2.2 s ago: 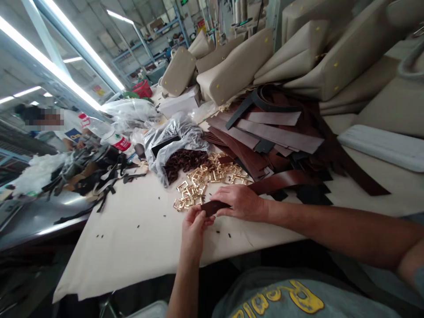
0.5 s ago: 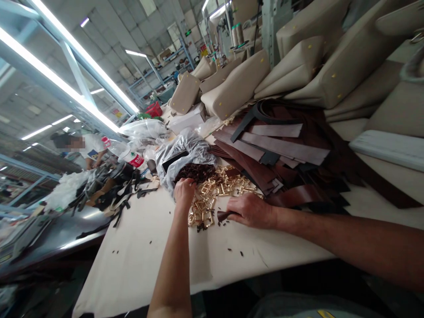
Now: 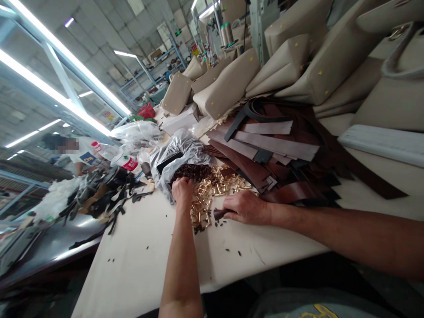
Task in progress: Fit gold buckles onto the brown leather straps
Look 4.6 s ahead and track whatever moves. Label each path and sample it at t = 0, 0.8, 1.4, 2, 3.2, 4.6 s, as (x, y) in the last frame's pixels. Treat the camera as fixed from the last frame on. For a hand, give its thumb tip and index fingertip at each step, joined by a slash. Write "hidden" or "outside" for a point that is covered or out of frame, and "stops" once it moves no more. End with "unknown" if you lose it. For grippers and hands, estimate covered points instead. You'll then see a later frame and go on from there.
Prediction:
gold buckle: hidden hidden hidden hidden (186, 222) (208, 206)
left hand: (190, 180)/(190, 181) (207, 205)/(209, 207) (218, 210)/(213, 203) (212, 207)/(217, 211) (185, 221)/(185, 225) (208, 206)/(205, 206)
right hand: (225, 215)/(228, 213) (221, 202)/(222, 199) (220, 213)/(223, 206) (223, 212)/(218, 201) (225, 212)/(221, 209) (225, 207)/(222, 204)

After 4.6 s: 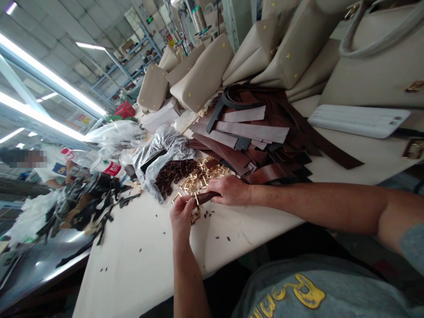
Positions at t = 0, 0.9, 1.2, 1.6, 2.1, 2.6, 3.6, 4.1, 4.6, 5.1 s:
brown leather strap: (253, 178) (253, 177) (254, 177) (255, 176) (253, 176) (211, 198) (210, 198) (193, 201) (198, 198) (203, 196)
gold buckle: (195, 199) (200, 194) (203, 197) (206, 198) (203, 200) (202, 199) (204, 198) (201, 198) (198, 198) (195, 199)
left hand: (195, 199)/(193, 200) (203, 196)/(199, 192) (203, 197)/(198, 194) (210, 198)/(204, 197) (206, 200)/(199, 197) (203, 200)/(199, 200) (204, 197)/(202, 199) (209, 181)/(213, 181) unknown
right hand: (212, 198)/(209, 195) (208, 199)/(204, 193) (213, 196)/(206, 194) (210, 197)/(210, 196) (206, 197)/(207, 194) (208, 195)/(202, 194) (211, 191)/(214, 192) (202, 202)/(202, 199) unknown

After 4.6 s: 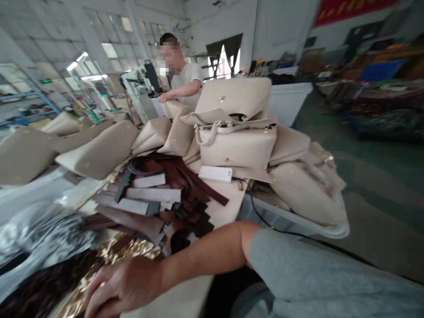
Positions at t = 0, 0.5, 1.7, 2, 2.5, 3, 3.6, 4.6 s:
brown leather strap: outside (97, 313) (102, 309) (101, 311) (110, 309) (110, 308) (112, 307) (111, 313)
gold buckle: outside outside (92, 315) (94, 315) (107, 310) (104, 310) (113, 306) outside

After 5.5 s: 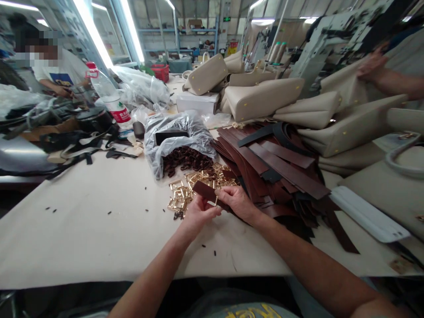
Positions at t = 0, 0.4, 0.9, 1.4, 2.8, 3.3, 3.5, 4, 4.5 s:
brown leather strap: (222, 204) (222, 205) (223, 207) (223, 204) hidden hidden hidden (206, 199) (223, 203)
left hand: (222, 206)/(215, 195) (219, 201)/(216, 202) stops
right hand: (214, 191)/(224, 203) (216, 200)/(219, 205) (215, 202)/(219, 207) (217, 197)/(226, 206) unknown

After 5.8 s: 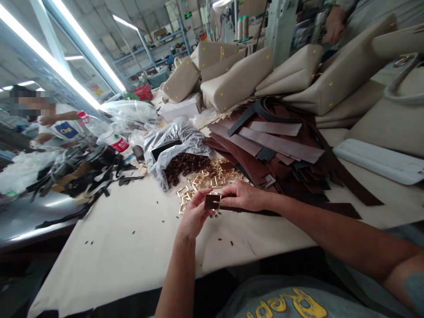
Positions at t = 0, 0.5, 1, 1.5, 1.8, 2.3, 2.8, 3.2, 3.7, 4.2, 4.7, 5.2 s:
brown leather strap: (255, 210) (234, 205) (192, 163) (196, 156) (203, 155) (208, 150) (208, 151) (205, 152) (205, 152) (206, 154) (205, 153) (203, 155)
gold buckle: (217, 202) (221, 214) (202, 193) (215, 191) (218, 188) (223, 176) (222, 175) (219, 175) (217, 177) hidden hidden hidden
small brown leather loop: hidden hidden (200, 179) (208, 174) (210, 172) (216, 162) (214, 162) (212, 165) (211, 166) hidden hidden hidden
small brown leather loop: hidden hidden hidden hidden hidden hidden hidden hidden (202, 178) (213, 179) (217, 180) (220, 179)
left hand: (212, 201)/(212, 192) (219, 217)/(220, 208) (206, 196)/(207, 195) (217, 196)/(219, 197) (221, 196)/(222, 198) (214, 197)/(215, 194) (196, 195)/(195, 197) (185, 176)/(185, 176) (206, 179)/(204, 183) (215, 182)/(209, 180) (218, 185)/(213, 177) (218, 183)/(220, 180)
right hand: (219, 204)/(223, 208) (235, 207)/(233, 201) (201, 168)/(203, 168) (216, 193)/(210, 196) (219, 192)/(217, 197) (220, 178)/(219, 183) (221, 176)/(225, 182) (219, 181)/(224, 184) (218, 182)/(223, 185) (218, 184)/(222, 186) (218, 187)/(223, 189) (217, 189)/(221, 191)

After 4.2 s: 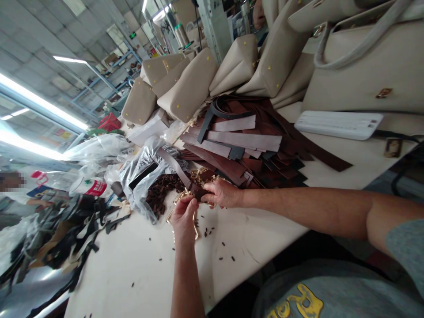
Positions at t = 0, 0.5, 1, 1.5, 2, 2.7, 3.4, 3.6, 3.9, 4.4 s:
brown leather strap: (180, 172) (177, 173) (176, 176) (176, 176) (176, 175) (180, 173) (170, 181) (170, 180) (163, 196) (165, 191)
left hand: (195, 200)/(191, 198) (200, 202)/(194, 193) (200, 199)/(201, 195) (198, 203)/(195, 200) (201, 202)/(196, 196) (203, 204)/(205, 197) (195, 198)/(197, 198) (193, 198)/(195, 195) (176, 200)/(184, 194) (193, 199)/(196, 192)
right hand: (201, 199)/(206, 199) (203, 202)/(208, 202) (202, 204)/(207, 204) (201, 204)/(206, 204) (206, 205)/(209, 204) (201, 209)/(206, 205) (197, 203)/(202, 203) (198, 202)/(203, 203) (201, 206)/(206, 208) (200, 203)/(189, 196)

